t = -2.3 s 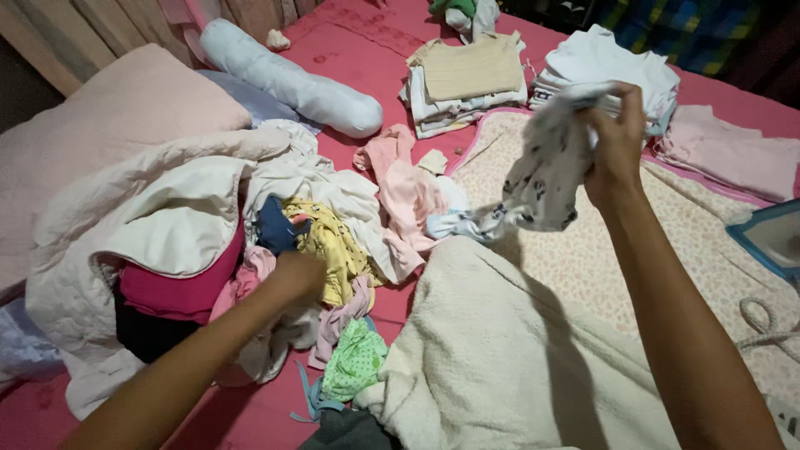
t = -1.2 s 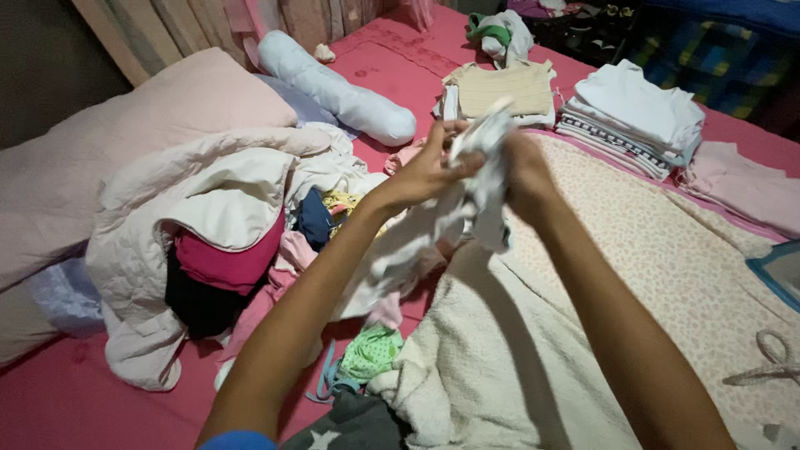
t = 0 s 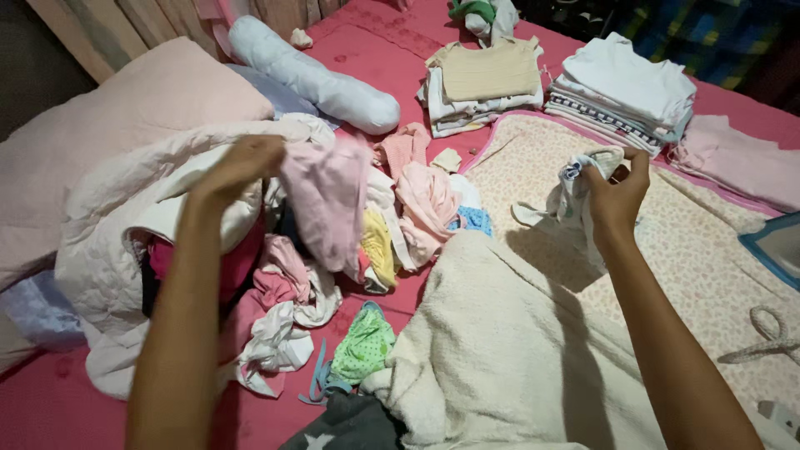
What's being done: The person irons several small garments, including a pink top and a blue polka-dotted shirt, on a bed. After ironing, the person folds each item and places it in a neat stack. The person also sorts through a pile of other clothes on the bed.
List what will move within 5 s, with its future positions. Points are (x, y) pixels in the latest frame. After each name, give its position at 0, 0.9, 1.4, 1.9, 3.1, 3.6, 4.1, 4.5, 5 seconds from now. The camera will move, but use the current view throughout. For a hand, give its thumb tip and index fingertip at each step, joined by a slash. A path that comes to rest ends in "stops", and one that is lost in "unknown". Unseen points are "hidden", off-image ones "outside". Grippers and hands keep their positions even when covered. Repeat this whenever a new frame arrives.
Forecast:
yellow printed garment: (376, 247) (376, 247) (376, 247) (376, 247) (376, 247) (376, 247) (376, 247) (376, 247) (404, 256)
white and pale blue printed garment: (578, 200) (547, 220) (510, 194) (534, 202) (578, 231) stops
mauve pink garment: (328, 200) (312, 264) stops
peach pink garment: (425, 206) (412, 170) (365, 133) (522, 126) (538, 178) stops
large white cloth: (375, 200) (375, 200) (375, 200) (375, 200) (311, 71) (289, 127) stops
small white garment: hidden hidden hidden hidden (370, 208) (370, 208) (378, 189) (447, 131) (552, 184)
left hand: (332, 179)/(326, 174) (369, 146)/(364, 145) (417, 145)/(405, 130) (387, 219)/(377, 188) (281, 62)/(266, 59) (317, 148)/(293, 117) (383, 172)/(371, 167) (457, 114)/(461, 110) (419, 254)/(403, 229)
right hand: (584, 165)/(611, 154) (511, 184)/(505, 173) (470, 181)/(477, 149) (541, 135)/(546, 125) (473, 218)/(477, 187) (438, 230)/(437, 214) (439, 229)/(437, 219) (457, 175)/(450, 172) (585, 153)/(608, 151)

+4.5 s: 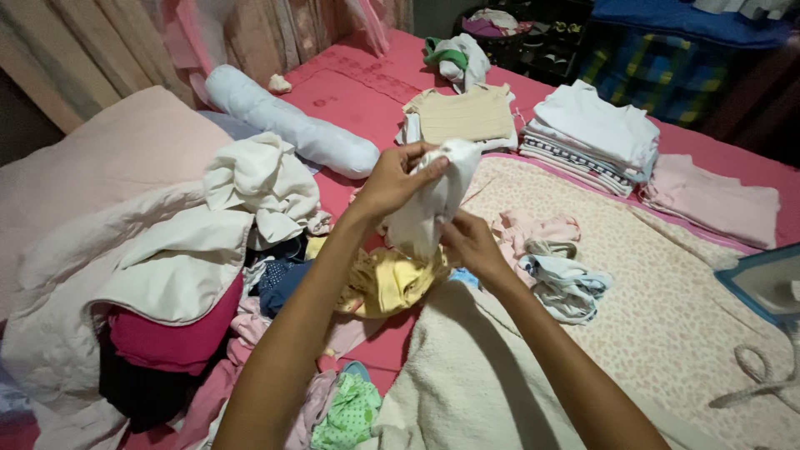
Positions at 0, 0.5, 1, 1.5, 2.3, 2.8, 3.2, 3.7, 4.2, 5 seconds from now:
yellow printed garment: (390, 280) (392, 302) (414, 279) (402, 274) (456, 258) (561, 213) (577, 221) (589, 223) (616, 289) (603, 307)
small white garment: (431, 200) (541, 246) (543, 266) (543, 266) (543, 266) (543, 266) (543, 266) (543, 266) (507, 259) (551, 283)
left hand: (441, 166)/(444, 160) (407, 298)/(389, 272) (413, 247)/(395, 254) (378, 221)/(369, 239) (417, 223)/(403, 207) (469, 234)/(457, 181) (421, 205)/(417, 214) (538, 191)/(539, 183) (491, 251)/(483, 237) (430, 251)/(428, 237)
right hand: (443, 222)/(436, 219) (569, 198)/(591, 197) (458, 260)/(470, 221) (460, 225)/(452, 234) (506, 221)/(526, 200) (611, 181)/(599, 183) (656, 195)/(665, 179) (582, 203)/(583, 182) (599, 301)/(607, 272) (565, 264)/(584, 235)

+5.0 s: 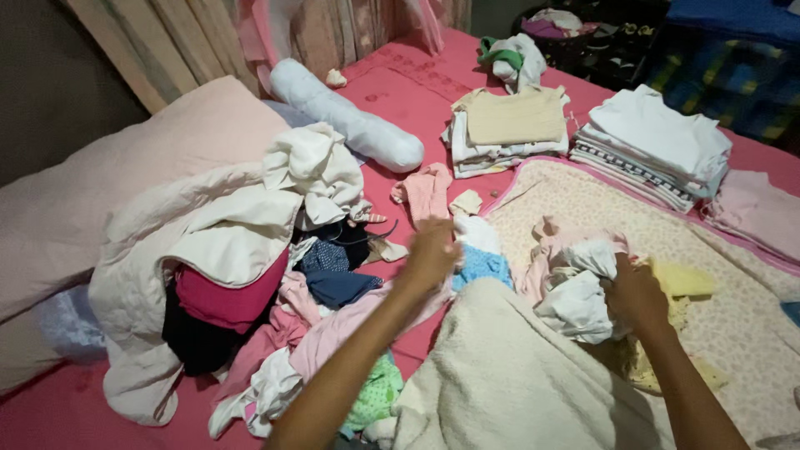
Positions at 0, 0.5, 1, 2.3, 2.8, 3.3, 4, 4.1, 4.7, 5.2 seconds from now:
pink top with ties: (298, 295) (297, 299) (389, 281) (526, 259) (518, 272) (528, 273) stops
navy polka-dot shirt: (332, 273) (343, 266) (486, 228) (632, 237) (641, 251) (633, 245) (648, 245) stops
large white cloth: (315, 169) (315, 169) (315, 169) (293, 154) (303, 163) (303, 163) (303, 163) (303, 163) (249, 171) (302, 215)
turquoise garment: hidden hidden hidden hidden (338, 222) (355, 214) (514, 231) (528, 236) (531, 249) (445, 245)
left hand: (460, 251)/(460, 237) (357, 277)/(355, 274) (514, 249)/(499, 205) (270, 176)/(247, 144) (326, 223)/(338, 210) (353, 217)/(347, 208) (409, 212)/(420, 180) (360, 217)/(373, 192) (191, 175)/(165, 182) (306, 239)/(319, 217)
right hand: (601, 278)/(624, 250) (537, 259)/(561, 219) (503, 247)/(509, 218) (624, 276)/(640, 236) (629, 258)/(645, 241) (615, 248)/(627, 230) (514, 228)/(510, 215) (526, 230)/(522, 219) (533, 242)/(532, 235) (454, 257)/(451, 232)

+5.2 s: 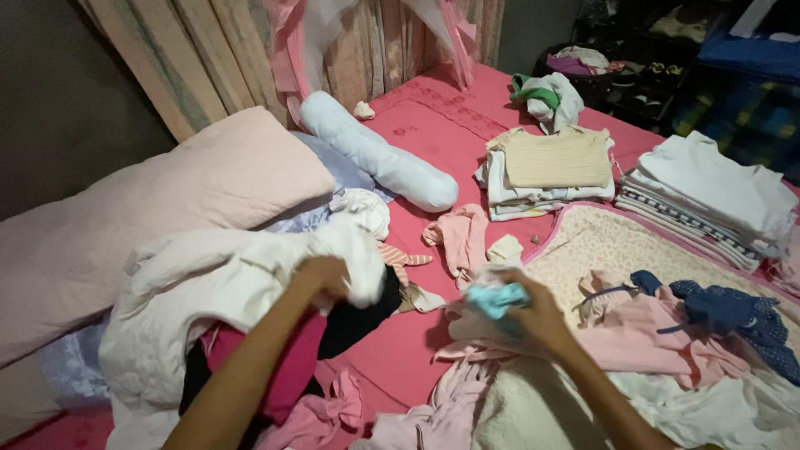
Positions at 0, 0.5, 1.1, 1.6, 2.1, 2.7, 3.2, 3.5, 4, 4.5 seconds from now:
pink top with ties: (619, 346) (619, 346) (619, 346) (619, 346) (619, 346) (561, 335) (624, 320) (566, 289) (497, 267) (479, 242)
navy polka-dot shirt: (731, 315) (731, 315) (731, 315) (731, 315) (731, 315) (731, 315) (731, 315) (731, 315) (743, 312) (703, 277)
yellow printed garment: outside outside outside outside outside outside outside outside outside (648, 396)
mauve pink garment: (438, 413) (438, 413) (441, 354) (454, 391) (456, 356) outside stops
large white cloth: (331, 256) (370, 306) (369, 312) (357, 317) stops
small white garment: (712, 406) (712, 406) (712, 406) (712, 406) (712, 406) (712, 406) (712, 406) (712, 406) (697, 386) (570, 300)
turquoise garment: (498, 304) (449, 367) (491, 354) (491, 354) (491, 354) (488, 347) (443, 333) (483, 342) stops
green dotted garment: hidden hidden (419, 437) (419, 437) (437, 427) (454, 437) stops
left hand: (335, 282)/(348, 257) (382, 363)/(409, 343) (397, 324)/(393, 321) (436, 340)/(439, 307) (409, 275)/(398, 260) (465, 345)/(476, 308) (440, 297)/(417, 254) (574, 360)/(552, 290) (469, 237)/(479, 229) (452, 213)/(467, 203)
right hand: (502, 313)/(498, 285) (437, 410)/(423, 335) (449, 358)/(454, 337) (440, 371)/(454, 354) (450, 422)/(447, 398) (567, 338)/(571, 322) (680, 306)/(676, 302) (544, 322)/(553, 290) (650, 375)/(727, 339) (552, 297)/(592, 274)

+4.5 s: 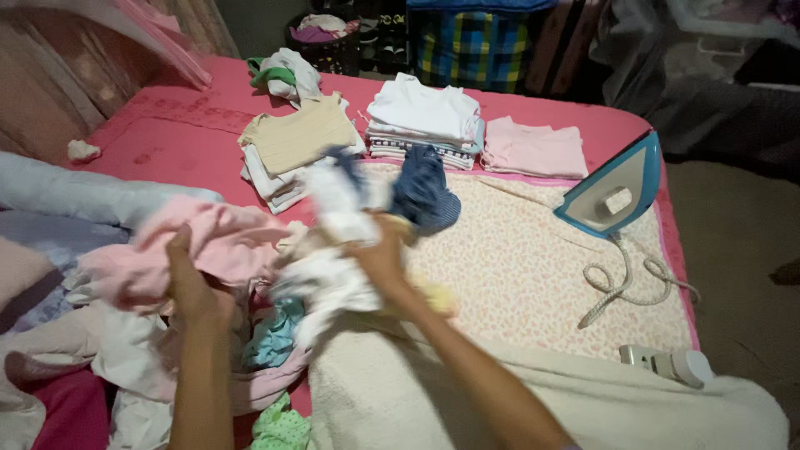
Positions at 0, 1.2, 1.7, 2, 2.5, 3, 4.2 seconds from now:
pink top with ties: (194, 250) (485, 237) (551, 291) (584, 303) (532, 285) (511, 238) (523, 273)
navy polka-dot shirt: (419, 190) (437, 200) stops
yellow printed garment: (431, 295) (299, 303) stops
small white garment: (331, 256) (224, 328) stops
left hand: (177, 228)/(201, 210) (456, 236)/(447, 186) (485, 266)/(498, 244) (556, 325)/(552, 287) (539, 250)/(518, 256) (554, 184)/(550, 175) (433, 199)/(435, 179)
right hand: (340, 255)/(365, 220) (535, 239)/(516, 241) (547, 265)/(543, 245) (561, 250)/(557, 234) (548, 269)/(547, 250) (549, 207)/(539, 178) (629, 251)/(576, 225)

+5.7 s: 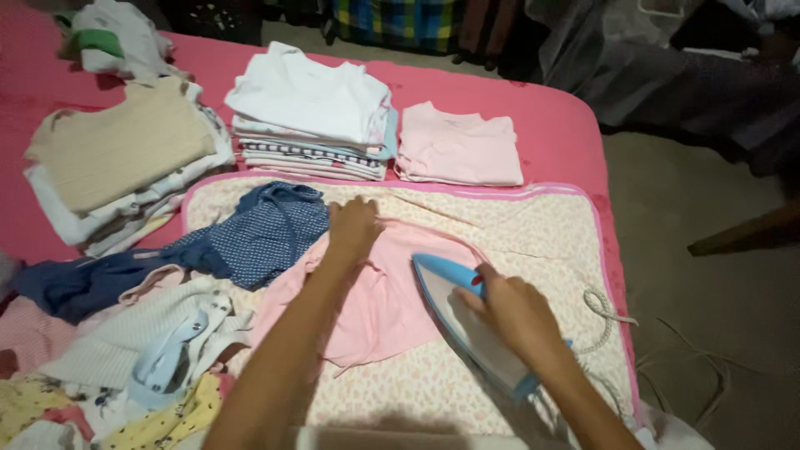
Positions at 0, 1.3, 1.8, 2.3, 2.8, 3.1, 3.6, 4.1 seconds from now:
blue and white iron: (472, 320) (420, 321) (434, 333) (471, 316) (477, 271) (547, 259) (669, 289) (561, 350)
pink top with ties: (381, 294) (343, 299) (348, 304) (363, 303) (358, 309) (357, 303) (394, 288) (417, 293)
left hand: (384, 225)/(373, 213) (350, 358)/(344, 338) (335, 333)/(324, 338) (335, 330)/(329, 334) (334, 329)/(332, 321) (456, 335)/(444, 297) (540, 244)/(545, 223) (429, 270)/(444, 235)
right hand: (459, 294)/(481, 280) (396, 285)/(419, 273) (413, 298)/(436, 284) (454, 278)/(478, 276) (481, 246)/(492, 268) (562, 252)/(560, 262) (703, 287)/(701, 289) (568, 315)/(575, 317)

